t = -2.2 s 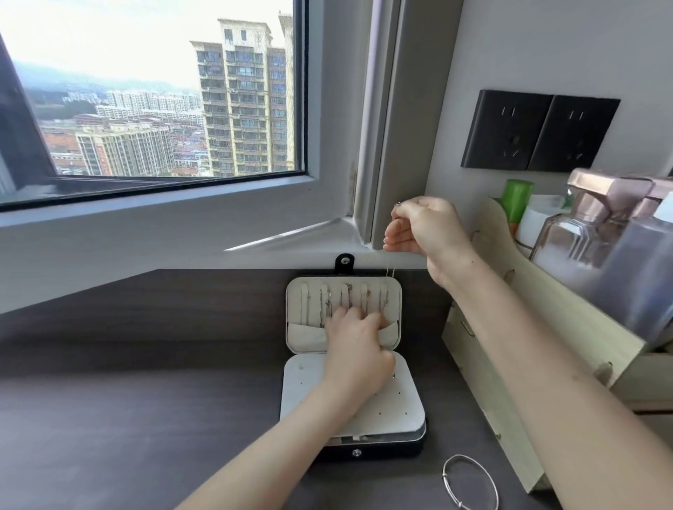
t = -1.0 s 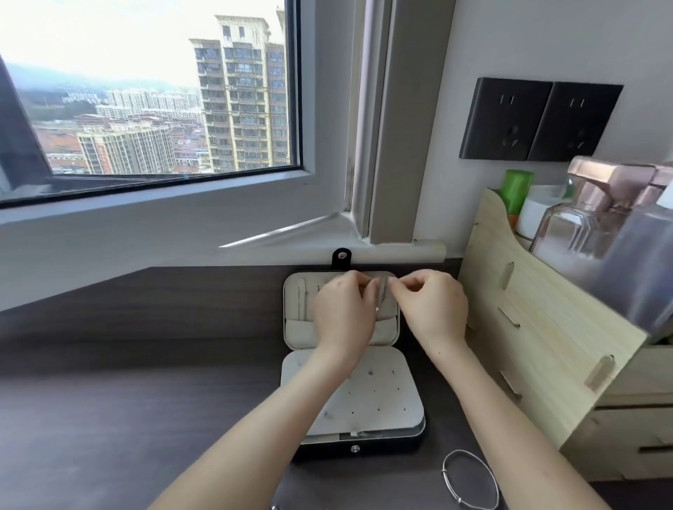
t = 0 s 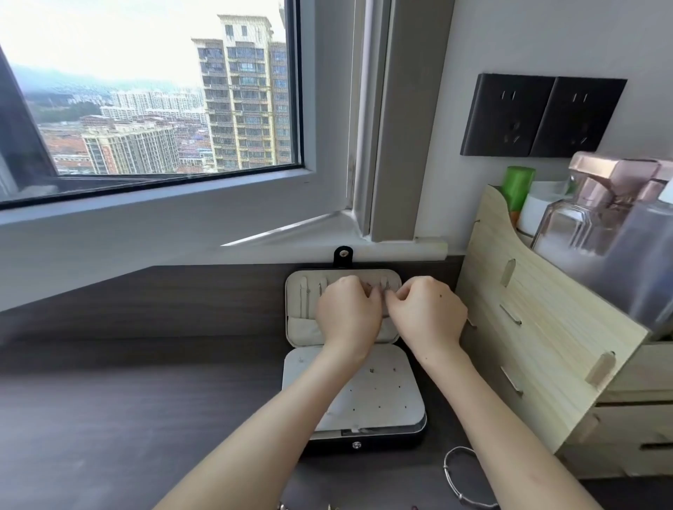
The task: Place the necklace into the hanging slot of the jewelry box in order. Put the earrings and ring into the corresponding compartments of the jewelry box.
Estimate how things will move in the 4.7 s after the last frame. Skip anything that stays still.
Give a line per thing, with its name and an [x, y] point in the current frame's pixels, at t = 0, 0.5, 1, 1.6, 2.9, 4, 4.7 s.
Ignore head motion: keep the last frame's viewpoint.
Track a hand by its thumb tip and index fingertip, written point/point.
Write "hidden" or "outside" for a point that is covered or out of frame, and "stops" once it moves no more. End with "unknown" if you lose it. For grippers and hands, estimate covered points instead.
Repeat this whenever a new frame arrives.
black jewelry box with white lining: [352, 374] [352, 374] [352, 374] [352, 374] [352, 374] [352, 374] [346, 362]
beaded silver bracelet: hidden outside outside outside [360, 375] outside outside
plain silver bangle: [469, 477] [469, 477] [469, 477] [469, 477] [469, 477] [379, 396] outside
left hand: [370, 280]/[366, 309] [358, 319]/[370, 305] [265, 410]/[271, 419] outside [352, 337]/[352, 350] [352, 503]/[354, 499] [283, 324]/[274, 312]
right hand: [392, 282]/[397, 304] [403, 316]/[385, 298] [375, 429]/[386, 409] [374, 416]/[394, 417] [431, 380]/[426, 386] [373, 387]/[377, 385] [417, 386]/[423, 390]

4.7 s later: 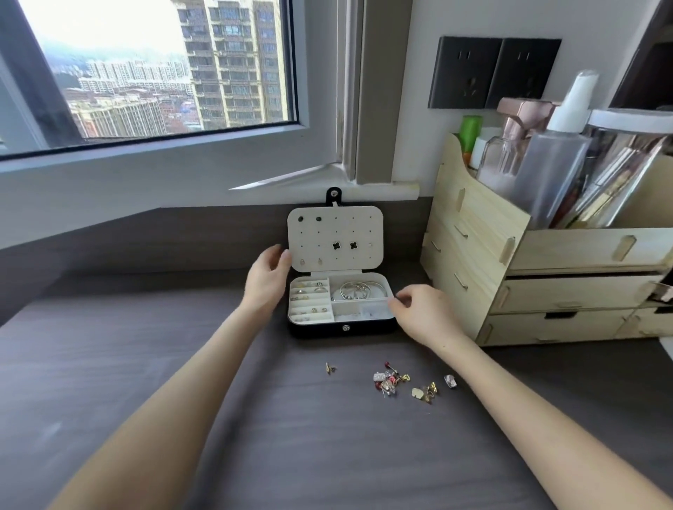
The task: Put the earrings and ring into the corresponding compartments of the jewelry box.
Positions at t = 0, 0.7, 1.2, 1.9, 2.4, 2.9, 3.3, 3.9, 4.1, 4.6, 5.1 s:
black jewelry box with white lining: [339, 278] [299, 338] [240, 502] [245, 508] stops
small gold stud earring: [329, 368] [329, 368] [329, 368] [287, 368] [247, 367] [241, 406] [245, 410] [244, 403] [248, 399] [253, 348] [260, 345]
left hand: [288, 251]/[280, 246] [228, 300]/[230, 290] [170, 420]/[166, 432] [187, 368]/[191, 357] [239, 381]/[245, 376] [226, 424]/[224, 437] [237, 432]/[221, 455] [222, 420]/[221, 447] [227, 418]/[232, 445] [179, 357]/[174, 381] [187, 364]/[184, 384]
right hand: [393, 293]/[399, 299] [393, 364]/[392, 382] [351, 507]/outside [331, 355]/[331, 356] [234, 375]/[229, 383] [223, 420]/[237, 419] [215, 434]/[236, 437] [222, 427]/[233, 436] [227, 415]/[237, 423] [246, 344]/[253, 351] [250, 346]/[258, 351]

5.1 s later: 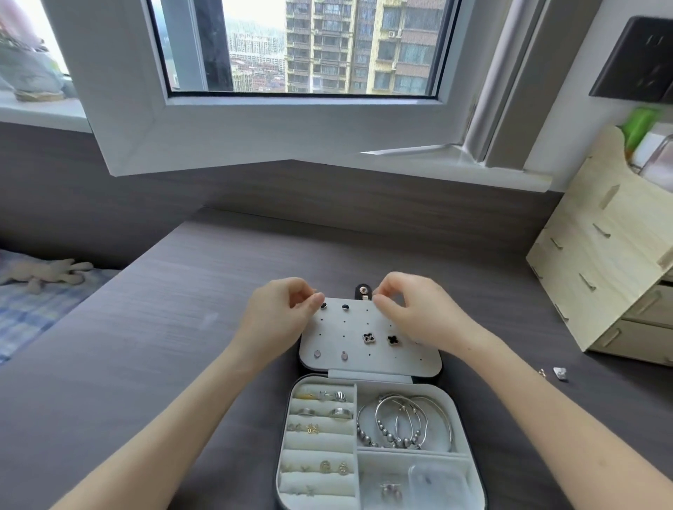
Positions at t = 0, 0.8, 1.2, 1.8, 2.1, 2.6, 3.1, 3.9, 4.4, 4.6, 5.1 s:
small gold stud earring: [372, 295] [378, 292] [383, 297] [388, 324] [397, 359] [396, 375] [394, 375] [393, 375] [393, 371] [393, 358] [391, 354]
left hand: [320, 293]/[320, 307] [307, 248]/[311, 270] [307, 247]/[315, 270] [327, 273]/[317, 299] [387, 313]/[368, 328] [393, 346]/[392, 361] [387, 345]/[385, 357] [400, 344]/[373, 359] [400, 344]/[379, 361] [400, 337]/[393, 345] [394, 336]/[387, 354]
right hand: [374, 291]/[376, 298] [378, 291]/[383, 296] [380, 294]/[386, 302] [388, 318]/[397, 314] [399, 345]/[406, 340] [400, 356]/[409, 355] [397, 357]/[415, 354] [398, 358]/[414, 357] [395, 353]/[411, 352] [395, 344]/[411, 340] [395, 341]/[407, 337]

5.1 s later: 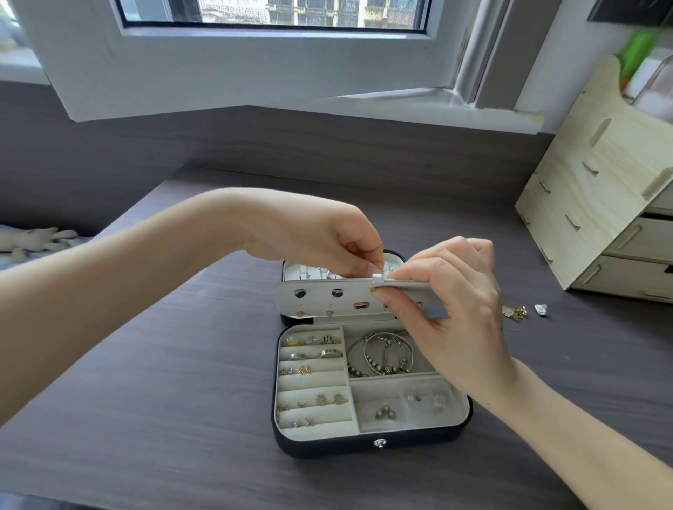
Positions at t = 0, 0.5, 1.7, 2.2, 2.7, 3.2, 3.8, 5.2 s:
small gold stud earring: [373, 289] [375, 263] hidden [356, 239] stops
white rectangular earring: hidden hidden [468, 293] [447, 265] [412, 218] [361, 225] [345, 252] hidden
left hand: [377, 273]/[369, 290] [384, 213]/[378, 243] [390, 228]/[387, 209] [365, 194]/[379, 199] [373, 216]/[379, 215] [369, 215]/[373, 220] [347, 209]/[346, 215] [284, 255]/[281, 254]
right hand: [376, 276]/[389, 274] [378, 254]/[386, 251] [466, 271]/[458, 273] [493, 310]/[491, 310] [415, 216]/[405, 219] [365, 227]/[359, 225] [349, 256]/[347, 250] [295, 265]/[325, 243]

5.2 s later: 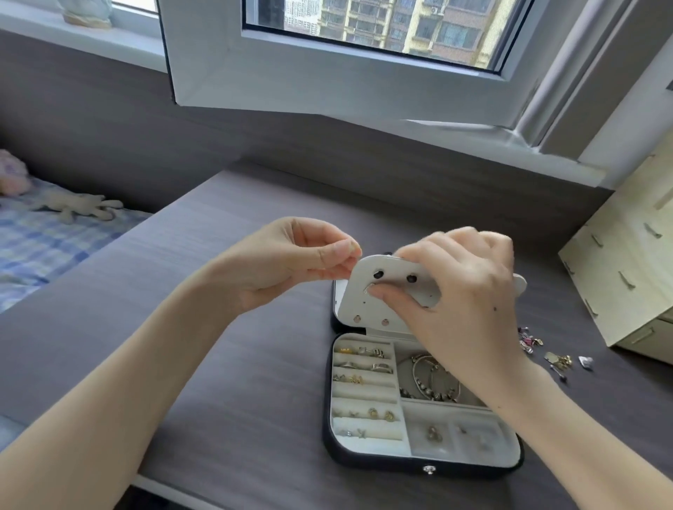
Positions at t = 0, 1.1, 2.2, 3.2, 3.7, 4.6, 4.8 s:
black jewelry box with white lining: [415, 370] [415, 370] [415, 370] [415, 370] [415, 370] [435, 373] [433, 371]
left hand: [364, 262]/[362, 262] [378, 334]/[389, 330] [383, 325]/[387, 328] [367, 262]/[367, 244] [358, 260]/[350, 234] [371, 274]/[368, 245] [369, 277]/[364, 248]
right hand: [369, 274]/[398, 258] [380, 328]/[413, 330] [375, 323]/[413, 325] [522, 277]/[513, 276] [522, 355]/[526, 347] [534, 343]/[530, 341] [537, 345]/[523, 334]

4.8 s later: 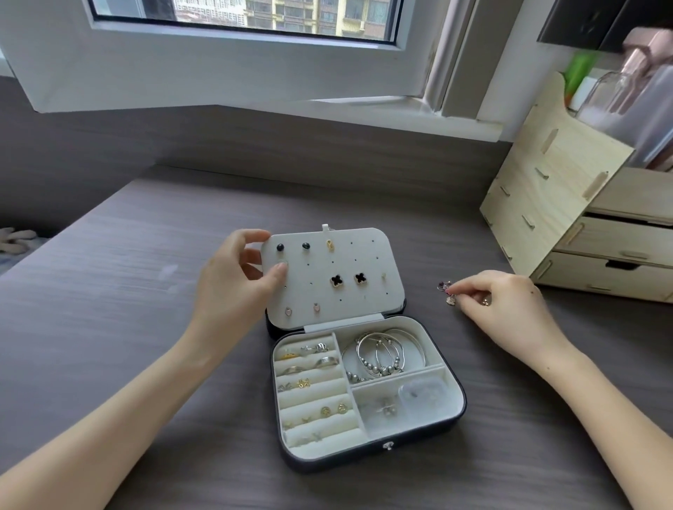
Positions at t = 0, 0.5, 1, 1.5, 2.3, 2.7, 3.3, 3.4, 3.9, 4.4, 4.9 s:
small silver dangling earring: hidden [440, 289] [428, 291] [413, 284] [361, 245] [346, 264] [339, 268] stops
left hand: [285, 261]/[275, 234] [285, 262]/[274, 234] [284, 262]/[276, 234] [285, 263]/[275, 235] [271, 245]/[276, 229] [272, 245]/[275, 228] [271, 245]/[277, 227] [271, 245]/[277, 227] [271, 248]/[277, 230] [271, 259]/[275, 241] [272, 262]/[276, 245]
right hand: [457, 296]/[444, 289] [457, 298]/[434, 293] [433, 287]/[431, 287] [418, 278]/[412, 287] [372, 232]/[370, 246] [349, 254]/[350, 268] [336, 253]/[343, 270] [331, 256]/[345, 269] [412, 230]/[422, 258] [462, 288]/[457, 288] [460, 287]/[468, 301]

